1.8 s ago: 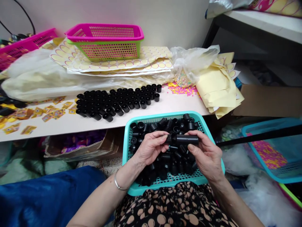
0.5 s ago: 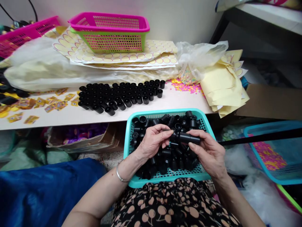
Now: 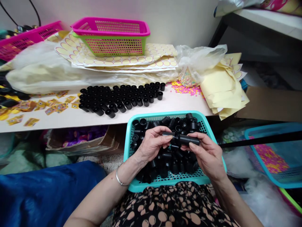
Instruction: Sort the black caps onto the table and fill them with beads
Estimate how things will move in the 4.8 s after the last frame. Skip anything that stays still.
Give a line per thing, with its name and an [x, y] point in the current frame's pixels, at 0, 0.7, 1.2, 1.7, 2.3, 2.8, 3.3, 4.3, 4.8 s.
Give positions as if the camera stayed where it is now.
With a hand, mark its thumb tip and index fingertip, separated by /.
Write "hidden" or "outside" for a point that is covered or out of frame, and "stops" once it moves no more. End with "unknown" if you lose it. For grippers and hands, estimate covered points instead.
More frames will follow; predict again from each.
short black cap: [167, 134] [167, 143] [169, 144] [154, 135] [96, 116] [110, 115] hidden hidden hidden
long black cap: [189, 140] [182, 145] [187, 144] [195, 146] [191, 147] [197, 142] [213, 154] [219, 154] [215, 139]
left hand: [173, 137]/[172, 133] [178, 156]/[181, 140] [177, 151]/[178, 144] [156, 144]/[156, 126] [107, 116]/[95, 113] [118, 119]/[113, 116] [166, 124]/[163, 123] [163, 122]/[161, 120] [153, 172]/[151, 175]
right hand: [191, 144]/[190, 136] [180, 150]/[177, 136] [188, 152]/[182, 141] [192, 150]/[191, 141] [189, 152]/[188, 143] [194, 145]/[197, 139] [209, 156]/[210, 148] [215, 157]/[219, 150] [211, 144]/[212, 133]

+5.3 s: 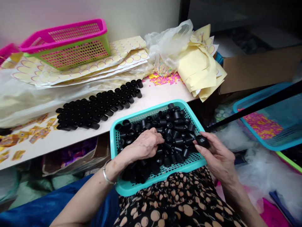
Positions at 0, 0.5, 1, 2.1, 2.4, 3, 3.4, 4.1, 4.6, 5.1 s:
long black cap: [201, 141] [212, 137] [222, 137] [223, 138] [220, 140] [206, 138] [200, 139] [190, 145] hidden hidden
short black cap: hidden hidden hidden hidden hidden [192, 137] [187, 139] [180, 142] [147, 129] [134, 121]
left hand: [155, 146]/[159, 150] [179, 132]/[188, 125] [169, 136]/[166, 138] [172, 141]/[172, 138] [196, 151]/[196, 150] [196, 144]/[197, 134] [198, 148]/[189, 127] [191, 160]/[186, 130] [160, 135]/[156, 122] unknown
right hand: [198, 147]/[200, 134] [206, 142]/[211, 130] [216, 140]/[222, 129] [216, 142]/[222, 130] [214, 144]/[221, 133] [202, 143]/[204, 133] [199, 146]/[198, 134] [193, 150]/[185, 136] [182, 149]/[184, 124] [182, 135]/[182, 134]

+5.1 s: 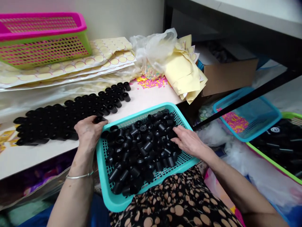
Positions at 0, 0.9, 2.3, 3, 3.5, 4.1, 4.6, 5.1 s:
short black cap: [125, 128] [106, 118] hidden hidden hidden hidden hidden hidden
long black cap: hidden [184, 133] [178, 131] hidden hidden hidden hidden hidden
short black cap: hidden hidden [168, 132] [50, 157] hidden hidden hidden hidden
right hand: [174, 138]/[174, 137] [185, 138]/[186, 126] [176, 135]/[180, 124] [169, 151]/[168, 140] [155, 148]/[151, 141] [87, 135]/[94, 136] [88, 135]/[92, 135] [162, 115]/[161, 115]

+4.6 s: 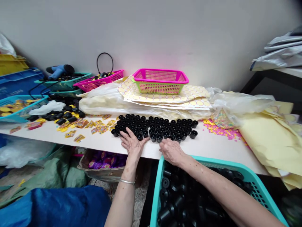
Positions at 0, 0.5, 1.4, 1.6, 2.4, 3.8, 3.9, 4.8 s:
long black cap: hidden hidden [273, 223] [277, 225] outside outside outside outside
left hand: [148, 137]/[125, 129] [153, 144]/[141, 135] [210, 191]/[211, 187] [210, 193]/[214, 188] [199, 188]/[199, 179] outside/[253, 220] [254, 213]/[250, 209] [262, 203]/[258, 193]
right hand: [160, 150]/[161, 152] [254, 180]/[251, 178] outside/[265, 209] outside/[272, 214] outside/[274, 224] outside outside outside

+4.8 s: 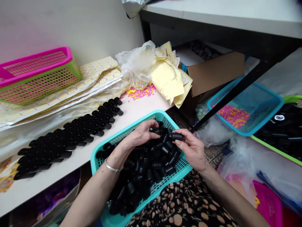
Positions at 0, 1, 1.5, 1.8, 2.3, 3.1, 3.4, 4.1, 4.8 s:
short black cap: [155, 131] [74, 149] [68, 155] [68, 155] hidden hidden hidden hidden hidden
long black cap: hidden hidden [152, 136] [169, 144] [162, 146] [157, 146] [151, 148] hidden hidden
short black cap: hidden hidden hidden hidden [139, 140] [146, 143] [141, 155] hidden hidden
left hand: [159, 136]/[159, 130] [89, 149]/[79, 144] [80, 152]/[69, 154] [128, 145]/[128, 139] [148, 148]/[146, 138] [148, 148]/[148, 137] [148, 158]/[150, 146] unknown
right hand: [177, 142]/[174, 132] [156, 139]/[153, 132] [151, 141]/[148, 134] [168, 151]/[167, 140] [160, 153]/[157, 143] [150, 152]/[148, 139] [144, 160]/[145, 142] [156, 130]/[154, 131] [152, 151]/[145, 141]

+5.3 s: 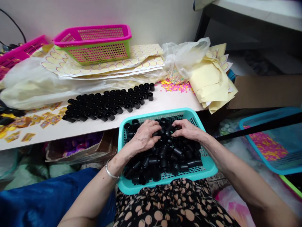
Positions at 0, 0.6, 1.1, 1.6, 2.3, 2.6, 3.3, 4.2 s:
long black cap: hidden [202, 137] [216, 144] [219, 148] [220, 151] [219, 151] [210, 152] [199, 147]
left hand: [160, 137]/[163, 132] [170, 156]/[173, 157] [176, 133]/[178, 129] [170, 124]/[171, 124] [187, 149]/[186, 151] [189, 152]/[187, 153] [196, 148]/[192, 138] [192, 147]/[190, 139]
right hand: [173, 134]/[172, 133] [199, 141]/[199, 127] [213, 147]/[215, 139] [216, 152]/[219, 142] [214, 156]/[219, 145] [215, 157]/[219, 146] [207, 157]/[210, 145] [196, 153]/[199, 140]

